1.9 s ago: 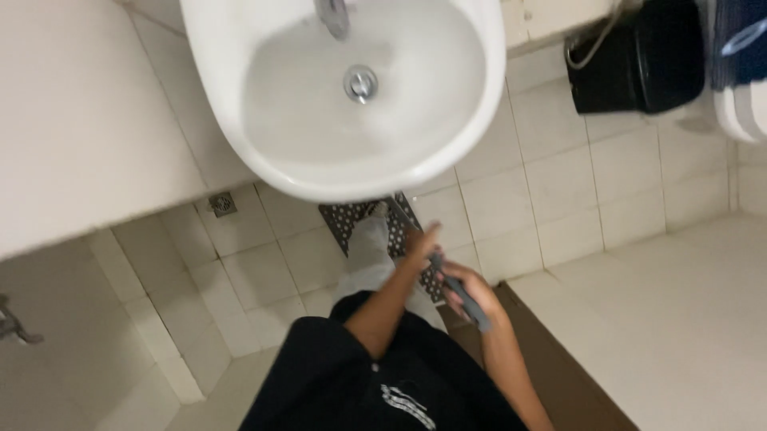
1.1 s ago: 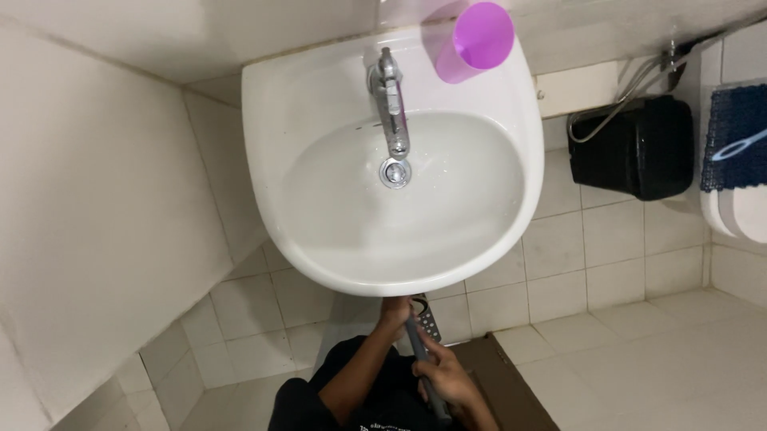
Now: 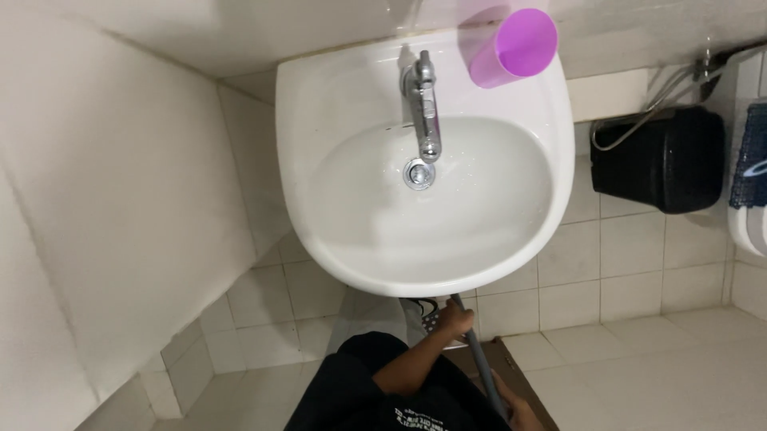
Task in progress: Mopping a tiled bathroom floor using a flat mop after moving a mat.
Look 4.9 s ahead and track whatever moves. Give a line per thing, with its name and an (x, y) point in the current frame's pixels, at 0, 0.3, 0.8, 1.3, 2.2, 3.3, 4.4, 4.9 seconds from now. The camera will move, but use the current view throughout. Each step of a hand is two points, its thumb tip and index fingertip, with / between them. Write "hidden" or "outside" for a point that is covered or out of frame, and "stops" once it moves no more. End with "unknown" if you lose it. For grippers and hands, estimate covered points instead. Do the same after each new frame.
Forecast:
flat mop with grey handle: (465, 323) (445, 331) (425, 328) (409, 315) (465, 311) (475, 316) (446, 305) (499, 319)
left hand: (470, 312)/(451, 302) (445, 307)/(433, 296) (433, 302)/(423, 297) (421, 316)/(394, 307) (476, 319)/(459, 310) (489, 347)/(466, 319) (469, 328)/(443, 299) (501, 397)/(486, 349)
right hand: (485, 404)/(491, 367) (465, 382)/(465, 344) (446, 397)/(442, 344) (442, 386)/(439, 365) (481, 403)/(488, 366) outside/(484, 421) (474, 384)/(472, 363) outside/(466, 430)

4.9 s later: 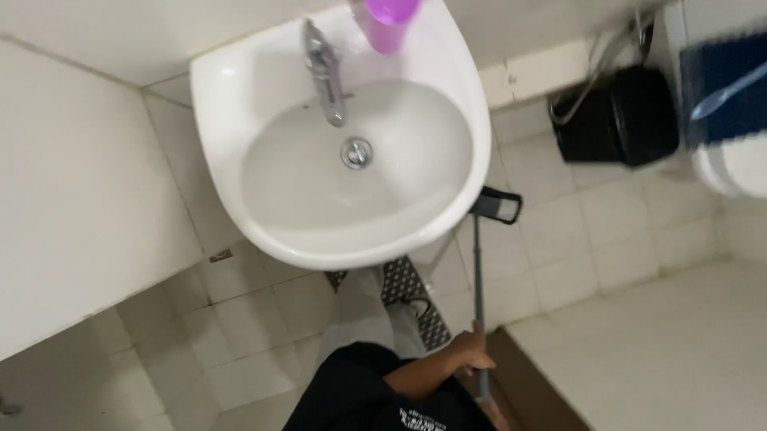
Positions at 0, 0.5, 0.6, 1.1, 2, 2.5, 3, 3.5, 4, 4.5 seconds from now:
flat mop with grey handle: (478, 287) (497, 332) (521, 326) (588, 284) (537, 274) (532, 275) (510, 285) (570, 271) (549, 294) (576, 285)
left hand: (489, 361)/(468, 318) (491, 403)/(474, 364) (507, 394)/(489, 377) (529, 323)/(521, 326) (472, 312)/(463, 323) (457, 330)/(445, 325) (443, 377)/(437, 382) (524, 303)/(516, 324) (492, 371)/(485, 396) (526, 323)/(520, 338)
right hand: (471, 426)/(467, 410) (450, 424)/(453, 411) (474, 411)/(472, 403) (532, 329)/(532, 322) (482, 294)/(490, 293) (468, 305)/(487, 308) (460, 340)/(476, 336) (543, 285)/(561, 284) (501, 343)/(496, 336) (527, 305)/(533, 306)

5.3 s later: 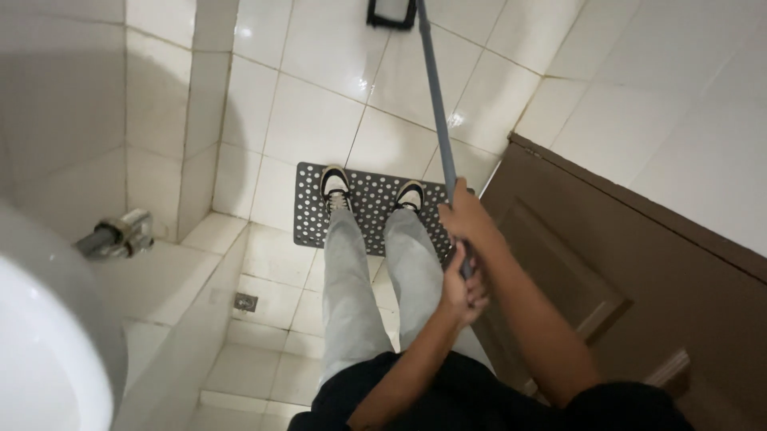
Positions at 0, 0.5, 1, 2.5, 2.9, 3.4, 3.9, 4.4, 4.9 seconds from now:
flat mop with grey handle: (436, 102) (381, 166) (348, 230) (289, 314) (243, 393) (301, 353) (276, 352) (276, 381) (307, 386)
left hand: (456, 243)/(471, 265) (460, 293)/(484, 316) (427, 302)/(417, 289) (319, 282)/(315, 283) (306, 348)/(306, 342) (349, 326)/(346, 326) (318, 329)/(315, 333) (326, 354)/(332, 351) (335, 360)/(340, 358)
right hand: (442, 201)/(458, 179) (438, 263)/(445, 241) (425, 297)/(414, 269) (272, 333)/(286, 335) (283, 391)/(287, 391) (353, 394)/(360, 389) (331, 376)/(339, 372) outside/(329, 430) outside/(357, 401)

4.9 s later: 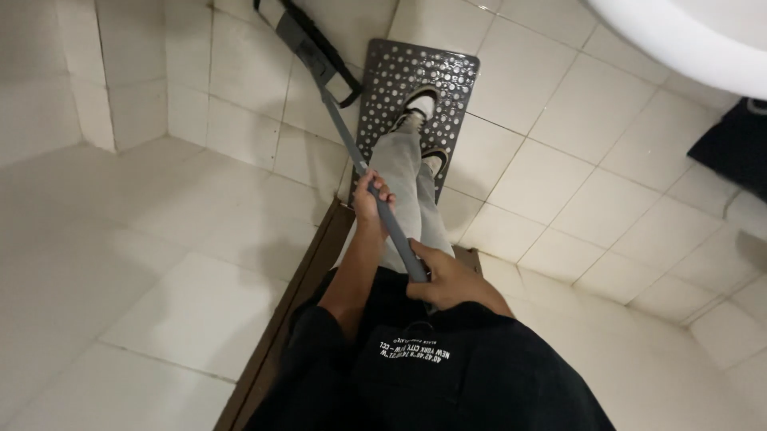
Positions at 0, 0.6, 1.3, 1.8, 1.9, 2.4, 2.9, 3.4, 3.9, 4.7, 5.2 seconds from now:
flat mop with grey handle: (354, 150) (299, 183) (258, 159) (247, 90) (252, 77) (314, 103) (330, 128) (289, 197) (247, 178) (239, 85) (283, 138)
left hand: (366, 170)/(371, 176) (321, 191)/(323, 200) (287, 175)/(288, 181) (283, 125)/(285, 134) (286, 109)/(291, 120) (346, 131)/(337, 137) (391, 177)/(388, 177) (353, 199)/(357, 200) (302, 170)/(305, 173) (293, 82)/(301, 87) (343, 161)/(349, 162)
right hand: (408, 289)/(408, 245) (331, 250)/(342, 248) (300, 219)/(299, 213) (289, 182)/(285, 161) (293, 174)/(288, 160) (359, 212)/(354, 190) (425, 273)/(426, 236) (370, 283)/(368, 254) (314, 226)/(322, 219) (290, 189)/(297, 147) (353, 260)/(368, 221)

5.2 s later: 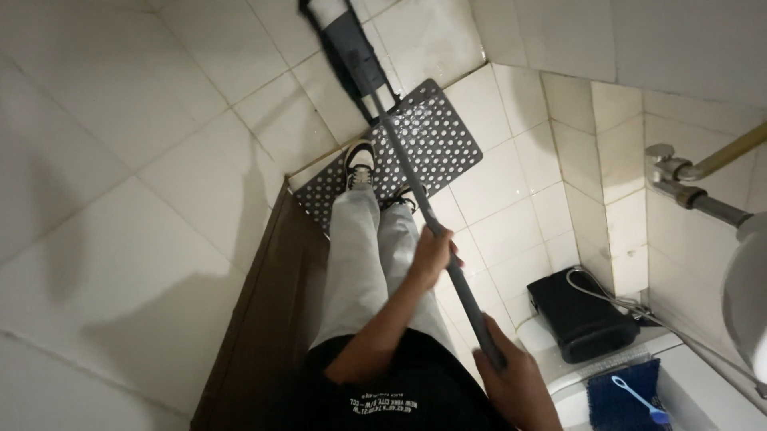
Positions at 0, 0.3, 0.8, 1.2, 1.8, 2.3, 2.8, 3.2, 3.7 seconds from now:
flat mop with grey handle: (407, 174) (422, 132) (416, 128) (408, 142) (441, 71) (463, 62) (474, 51) (438, 107) (347, 150)
left hand: (453, 234)/(448, 233) (452, 175)/(450, 181) (458, 217)/(450, 215) (451, 207)/(444, 203) (469, 121)/(466, 127) (488, 95)/(484, 101) (489, 82)/(481, 86) (469, 146)/(469, 168) (399, 195)/(401, 200)
right hand: (477, 355)/(490, 320) (464, 286)/(478, 255) (463, 350)/(480, 309) (463, 314)/(476, 282) (475, 221)/(488, 190) (510, 191)/(518, 155) (519, 174)/(523, 142) (503, 298)/(515, 269) (475, 322)/(469, 283)

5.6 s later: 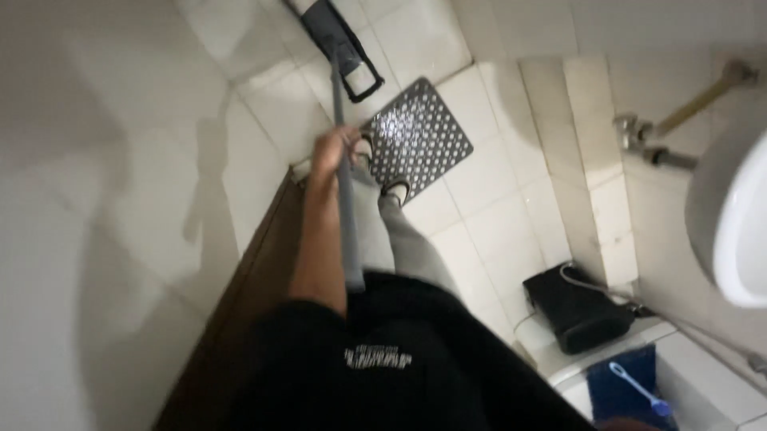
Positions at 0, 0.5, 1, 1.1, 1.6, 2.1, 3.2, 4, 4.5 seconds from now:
flat mop with grey handle: (342, 138) (352, 166) (437, 187) (485, 223) (642, 348) outside (750, 374) (625, 264) (601, 281)
left hand: (349, 130)/(353, 137) (350, 199)/(350, 172) (460, 163)/(431, 179) (520, 197)/(479, 212) (662, 348)/(627, 336) outside (609, 335)/(611, 317) (562, 253)/(557, 254) (554, 306)/(552, 264)

